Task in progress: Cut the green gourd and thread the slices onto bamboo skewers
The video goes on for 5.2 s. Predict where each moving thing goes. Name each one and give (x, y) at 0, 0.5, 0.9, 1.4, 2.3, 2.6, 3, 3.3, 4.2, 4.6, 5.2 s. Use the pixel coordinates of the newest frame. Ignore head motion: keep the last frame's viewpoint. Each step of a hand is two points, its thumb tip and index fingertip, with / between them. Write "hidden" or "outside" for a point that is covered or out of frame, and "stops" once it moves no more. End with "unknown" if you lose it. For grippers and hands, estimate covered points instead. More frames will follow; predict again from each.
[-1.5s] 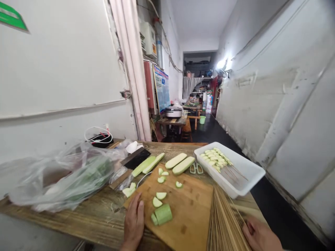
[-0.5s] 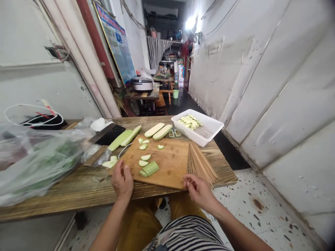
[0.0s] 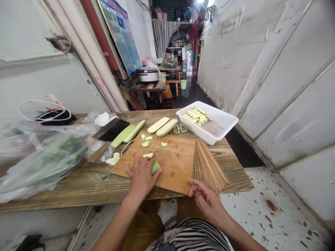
bamboo skewer: (185, 172) (182, 172) (186, 179) (186, 180) (163, 191) (163, 193) (162, 193) (161, 192) (159, 194) (160, 193) (160, 196)
half-moon gourd slice: hidden (159, 164) (160, 160) (167, 155) (143, 162) (141, 166) (140, 166) (139, 166) (137, 167) stops
left hand: (160, 169)/(155, 160) (160, 168)/(158, 159) (162, 165)/(162, 155) (163, 158)/(163, 152) (139, 163)/(144, 158) (137, 165)/(143, 159) (137, 166)/(142, 160) (136, 167)/(141, 161) (135, 166)/(137, 161) (135, 166)/(137, 161) (134, 163)/(138, 161)
right hand: (195, 194)/(188, 183) (192, 192)/(186, 184) (191, 196)/(187, 183) (192, 199)/(186, 189) (173, 206)/(165, 196) (172, 208)/(164, 197) (172, 206)/(164, 196) (171, 207)/(163, 196) (169, 209)/(160, 199) (169, 208)/(160, 198) (164, 206)/(158, 196)

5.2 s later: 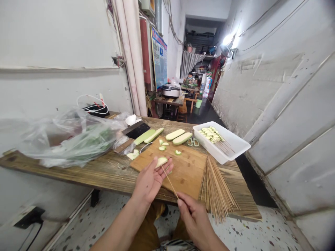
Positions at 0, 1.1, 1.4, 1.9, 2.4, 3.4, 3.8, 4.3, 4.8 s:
bamboo skewer: (175, 193) (171, 190) (172, 188) (173, 189) (173, 189) (175, 191) (184, 194) (206, 192) (202, 193)
half-moon gourd slice: (161, 162) (166, 155) (166, 154) (167, 155) (168, 156) (172, 163) (181, 171) (203, 181) (199, 183)
left hand: (160, 159)/(163, 158) (165, 152)/(168, 152) (165, 152)/(168, 151) (166, 153)/(169, 152) (168, 154)/(171, 152) (173, 162)/(176, 160) (182, 170)/(185, 168) (170, 170)/(167, 161) (172, 172)/(170, 164)
right hand: (179, 202)/(173, 193) (170, 186)/(162, 183) (170, 184)/(162, 181) (171, 184)/(163, 180) (172, 182)/(163, 179) (175, 182)/(167, 185) (181, 178)/(175, 184) (205, 187)/(200, 192) (201, 190)/(195, 194)

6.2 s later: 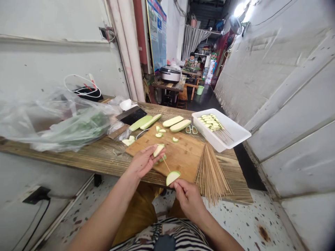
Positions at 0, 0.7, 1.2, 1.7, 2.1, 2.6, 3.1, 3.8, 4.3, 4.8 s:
bamboo skewer: (176, 184) (179, 184) (179, 183) (180, 183) (180, 183) (181, 182) (180, 179) (179, 178) (180, 179) (182, 179)
half-moon gourd slice: (173, 178) (176, 178) (177, 176) (177, 177) (177, 177) (178, 175) (177, 172) (176, 168) stops
half-moon gourd slice: (159, 150) (163, 149) (165, 150) (165, 150) (166, 150) (167, 152) (168, 151) (169, 147) stops
left hand: (157, 147)/(160, 146) (161, 149)/(161, 146) (163, 148)/(164, 146) (164, 149)/(165, 147) (164, 149)/(165, 147) (165, 150)/(167, 147) (167, 149)/(169, 147) (166, 142)/(172, 143) (167, 142)/(174, 139) (165, 143)/(174, 143)
right hand: (175, 184)/(170, 189) (178, 184)/(173, 190) (179, 182)/(173, 188) (179, 182)/(173, 188) (179, 183)/(172, 188) (180, 181)/(173, 187) (179, 178)/(173, 185) (178, 173)/(171, 181) stops

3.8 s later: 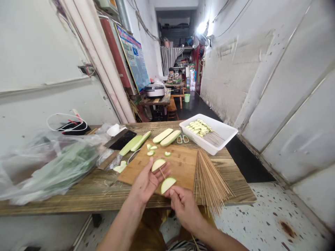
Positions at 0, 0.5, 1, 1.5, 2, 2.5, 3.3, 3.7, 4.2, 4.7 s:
bamboo skewer: (172, 195) (172, 196) (174, 195) (169, 199) (171, 199) (185, 191) (194, 191) stops
half-moon gourd slice: (168, 185) (167, 185) (169, 185) (163, 188) (164, 184) (179, 177) (189, 181) stops
half-moon gourd slice: (158, 165) (157, 164) (158, 165) (152, 167) (159, 171) (176, 169) (187, 173) (185, 174) stops
left hand: (155, 160)/(160, 159) (154, 160)/(161, 155) (152, 161)/(161, 159) (150, 163)/(157, 161) (155, 166)/(163, 162) (148, 165)/(154, 158) (160, 174)/(157, 166) (160, 174)/(160, 169) (160, 174)/(160, 162) (162, 173)/(161, 164)
right hand: (170, 190)/(165, 200) (169, 190)/(163, 200) (168, 190)/(162, 202) (165, 193)/(162, 205) (166, 189)/(164, 200) (181, 184)/(178, 190) (191, 187)/(188, 192) (190, 188)/(186, 193) stops

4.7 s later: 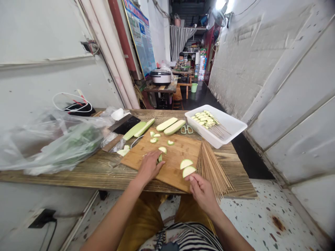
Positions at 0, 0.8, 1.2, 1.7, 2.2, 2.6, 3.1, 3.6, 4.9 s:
bamboo skewer: (193, 181) (191, 180) (178, 187) (175, 190) (176, 190) (176, 190) (176, 190) (177, 191) (177, 187)
half-moon gourd slice: (189, 172) (187, 171) (174, 178) (170, 182) (172, 183) (172, 182) (173, 183) (172, 183) (173, 180)
half-moon gourd slice: (186, 164) (184, 164) (170, 170) (166, 174) (167, 174) (168, 174) (168, 174) (168, 175) (170, 171)
half-moon gourd slice: (160, 158) (163, 150) (158, 151) (155, 156) (156, 156) (157, 156) (157, 155) (158, 157) (162, 155)
left hand: (164, 161)/(163, 152) (162, 153)/(160, 143) (157, 151)/(158, 150) (153, 154)/(155, 152) (155, 154)/(156, 153) (156, 154)/(157, 153) (155, 153)/(157, 152) (157, 154)/(157, 154) (160, 153)/(161, 151)
right hand: (190, 177)/(185, 181) (188, 177)/(183, 183) (176, 185)/(171, 192) (172, 189)/(167, 196) (174, 190)/(169, 197) (174, 188)/(169, 195) (175, 189)/(169, 196) (175, 189)/(169, 197) (175, 186)/(170, 195)

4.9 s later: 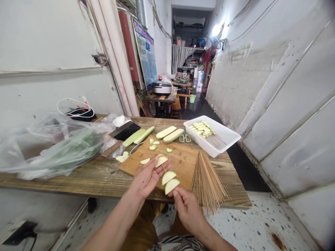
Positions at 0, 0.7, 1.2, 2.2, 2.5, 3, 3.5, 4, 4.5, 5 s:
bamboo skewer: (175, 193) (173, 195) (173, 194) (174, 195) (175, 191) (177, 187) (175, 188) (177, 187) (182, 187) (177, 194)
half-moon gourd slice: (172, 185) (170, 186) (169, 186) (170, 186) (171, 181) (174, 177) (174, 177) (177, 176) (181, 180) (174, 184)
half-moon gourd slice: (169, 177) (166, 178) (166, 178) (168, 177) (168, 173) (170, 171) (169, 171) (173, 170) (176, 169) (172, 171)
half-moon gourd slice: (161, 161) (159, 163) (161, 164) (164, 168) (166, 166) (168, 164) (167, 164) (171, 163) (175, 162) (167, 165)
left hand: (159, 159)/(161, 157) (158, 160)/(161, 157) (159, 161)/(162, 159) (164, 165)/(167, 163) (159, 163)/(164, 161) (172, 176)/(176, 176) (173, 174)/(176, 173) (177, 174)/(179, 174) (180, 179)/(184, 179) (171, 165)/(177, 166)
right hand: (174, 192)/(168, 201) (171, 192)/(165, 200) (171, 192)/(166, 201) (172, 191)/(166, 199) (174, 186)/(168, 193) (175, 183)/(171, 193) (174, 189)/(171, 200) (177, 188)/(173, 197) (179, 187)/(173, 195) (175, 189)/(171, 198)

